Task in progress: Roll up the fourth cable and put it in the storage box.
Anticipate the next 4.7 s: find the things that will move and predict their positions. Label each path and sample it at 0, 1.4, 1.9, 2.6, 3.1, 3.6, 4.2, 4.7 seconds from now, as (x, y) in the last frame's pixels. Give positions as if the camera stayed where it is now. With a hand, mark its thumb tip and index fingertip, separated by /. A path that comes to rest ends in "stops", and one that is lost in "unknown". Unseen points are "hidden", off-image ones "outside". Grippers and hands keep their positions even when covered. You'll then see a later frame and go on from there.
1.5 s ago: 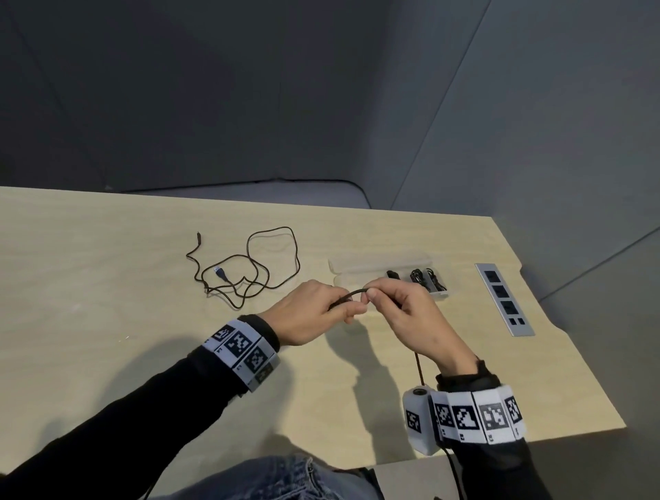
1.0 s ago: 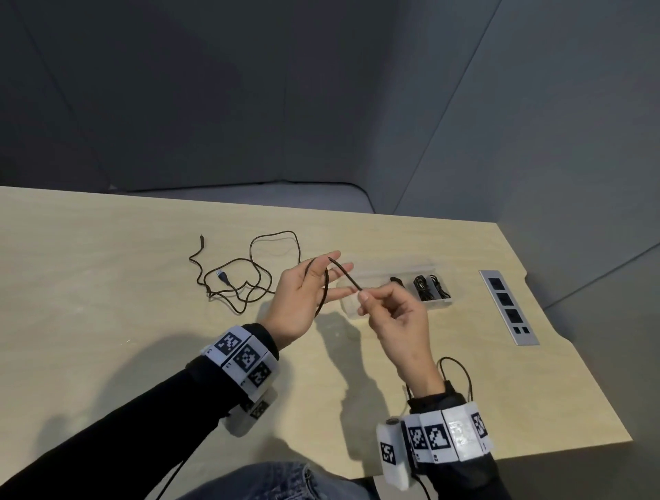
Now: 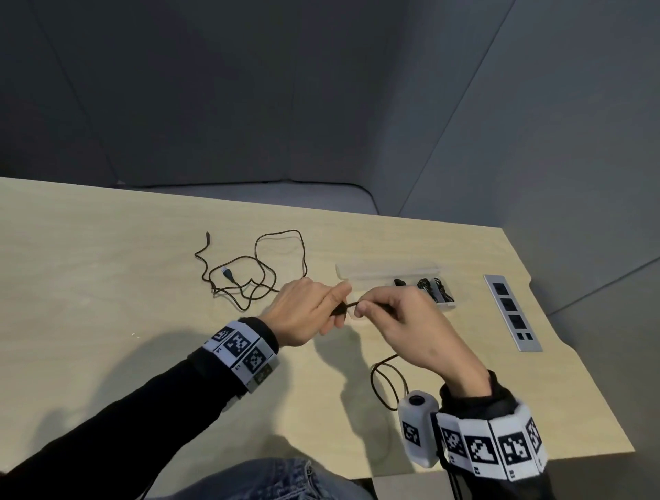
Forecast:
black cable: (342, 308) (341, 303) (327, 286) (309, 269) (348, 307) (347, 308) (343, 308) (340, 323)
left hand: (348, 282)/(332, 323) (340, 275)/(330, 317) (352, 281)/(338, 310) (301, 235)/(322, 272) (346, 277)/(336, 331) (358, 321)/(352, 335) (358, 315)/(344, 337) (347, 282)/(335, 338)
right hand: (358, 304)/(354, 321) (356, 310)/(350, 317) (368, 289)/(380, 294) (323, 340)/(309, 340) (341, 311)/(340, 296) (350, 312)/(346, 305) (366, 317)/(367, 314) (350, 304)/(337, 302)

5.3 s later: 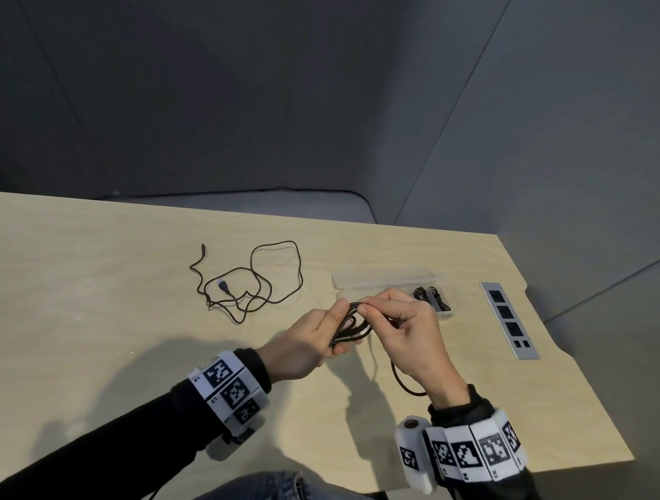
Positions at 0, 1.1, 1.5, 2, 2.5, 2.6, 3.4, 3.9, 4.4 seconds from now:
black cable: (352, 326) (345, 333) (347, 354) (328, 315) (332, 333) (332, 332) (324, 331) (324, 311) (326, 333)
left hand: (348, 296)/(352, 344) (343, 302)/(347, 320) (330, 319)/(334, 333) (312, 285)/(306, 313) (328, 305)/(312, 316) (331, 305)/(310, 320) (318, 301)/(304, 322) (308, 279)/(306, 312) (324, 300)/(318, 329)
right hand: (359, 307)/(352, 302) (349, 313)/(339, 307) (362, 313)/(354, 320) (319, 345)/(322, 350) (325, 342)/(341, 352) (325, 346)/(340, 345) (311, 351)/(317, 364) (328, 311)/(318, 327) (351, 371)/(346, 362)

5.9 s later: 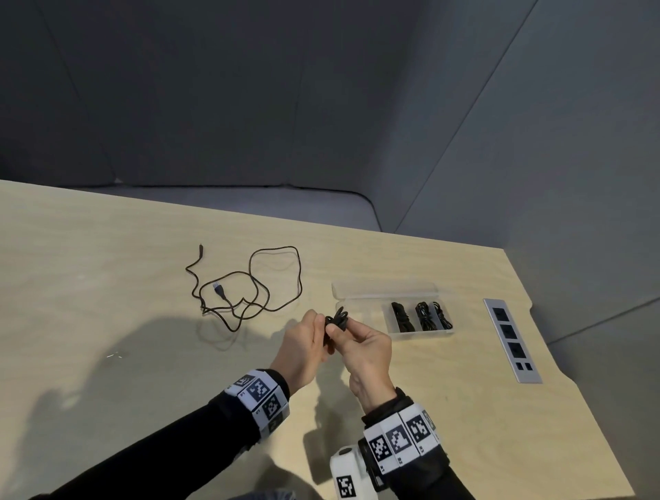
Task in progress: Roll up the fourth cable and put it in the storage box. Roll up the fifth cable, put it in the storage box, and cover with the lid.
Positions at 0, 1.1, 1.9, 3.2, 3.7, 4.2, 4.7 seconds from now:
black cable: (336, 323) (379, 320) (378, 314) (385, 318) stops
black cable with blue USB plug: (245, 288) (245, 288) (245, 288) (320, 371) (370, 370) (384, 344) (361, 338)
left hand: (321, 312)/(324, 334) (271, 375)/(282, 367) (270, 378)/(278, 372) (334, 426)/(327, 427) (316, 389)/(305, 403) (337, 361)/(354, 354) (341, 344)/(343, 349)
right hand: (327, 328)/(330, 323) (384, 317)/(384, 316) (388, 320)/(385, 326) (342, 376)/(330, 389) (477, 352)/(478, 353) (444, 390)/(453, 390) (382, 350)/(379, 353)

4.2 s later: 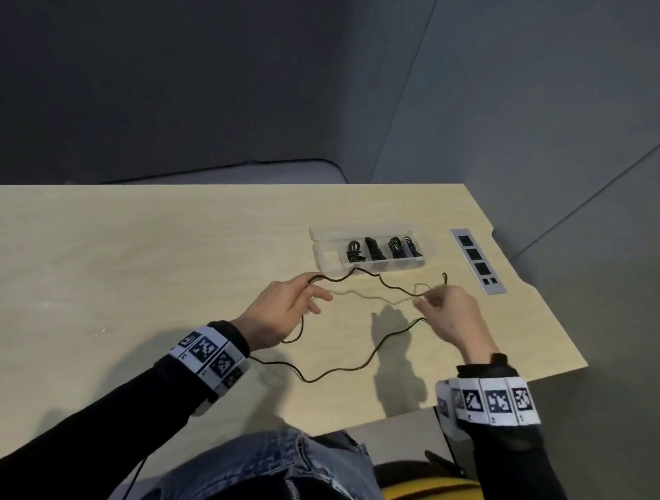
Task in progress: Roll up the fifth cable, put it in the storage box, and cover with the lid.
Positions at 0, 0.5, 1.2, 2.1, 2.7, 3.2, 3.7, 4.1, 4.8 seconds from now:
black cable with blue USB plug: (356, 271) (334, 268) (304, 283) (318, 249) (295, 304) (322, 273) (302, 272) (289, 264) (283, 265)
left hand: (312, 287)/(328, 281) (313, 271)/(317, 277) (263, 227)/(275, 241) (300, 238)/(307, 261) (291, 246)/(301, 251) (321, 276)/(317, 298) (296, 239)/(308, 261) (296, 236)/(288, 233) (281, 232)/(296, 248)
right hand: (413, 299)/(423, 299) (351, 269)/(347, 270) (318, 298)/(320, 324) (348, 267)/(345, 274) (328, 305)/(329, 324) (347, 268)/(348, 281) (317, 295)/(309, 302) (303, 319)/(317, 341) (316, 313)/(317, 318)

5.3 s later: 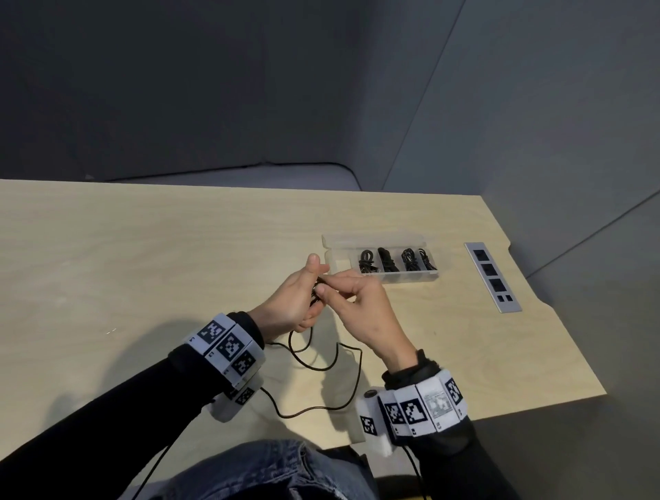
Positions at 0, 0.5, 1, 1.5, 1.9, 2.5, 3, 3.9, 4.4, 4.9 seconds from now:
black cable with blue USB plug: (317, 292) (328, 299) (300, 315) (324, 300) (311, 278) (313, 277) (312, 280) (328, 291) (315, 292) (272, 260)
left hand: (317, 251)/(338, 273) (336, 258)/(332, 308) (300, 235)/(307, 260) (345, 308)/(319, 323) (314, 248)/(337, 261) (324, 270)/(315, 291) (333, 277)/(333, 304) (323, 269)/(318, 315) (327, 265)/(344, 286) (262, 221)/(283, 238)
right hand: (318, 286)/(309, 279) (332, 280)/(325, 274) (318, 334)/(307, 344) (344, 293)/(365, 289) (359, 290)/(355, 295) (327, 311)/(317, 326) (355, 282)/(364, 285) (325, 286)/(337, 297) (355, 273)/(358, 288) (324, 322)/(317, 338)

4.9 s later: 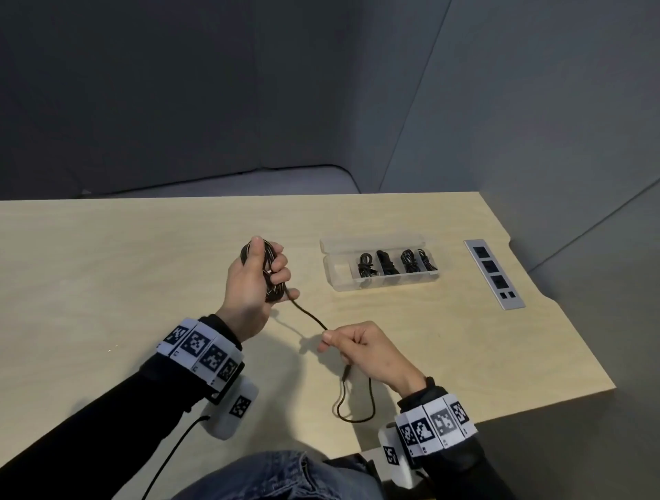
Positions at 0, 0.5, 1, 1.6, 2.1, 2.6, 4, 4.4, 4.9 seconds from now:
black cable with blue USB plug: (268, 271) (321, 302) (324, 322) (317, 314) (293, 292) (298, 290) (327, 319) (344, 335) (339, 299)
left hand: (256, 233)/(278, 248) (320, 281)/(319, 316) (337, 327)/(315, 343) (342, 330)/(315, 331) (305, 265)/(314, 282) (287, 250)/(301, 293) (319, 331)/(309, 335) (334, 339)/(323, 342) (333, 303)/(322, 308)
right hand: (324, 331)/(318, 347) (344, 297)/(342, 311) (327, 323)/(321, 312) (330, 306)/(322, 308) (331, 315)/(333, 317) (310, 338)/(320, 312) (328, 313)/(326, 314) (348, 299)/(339, 306) (334, 324)/(334, 327)

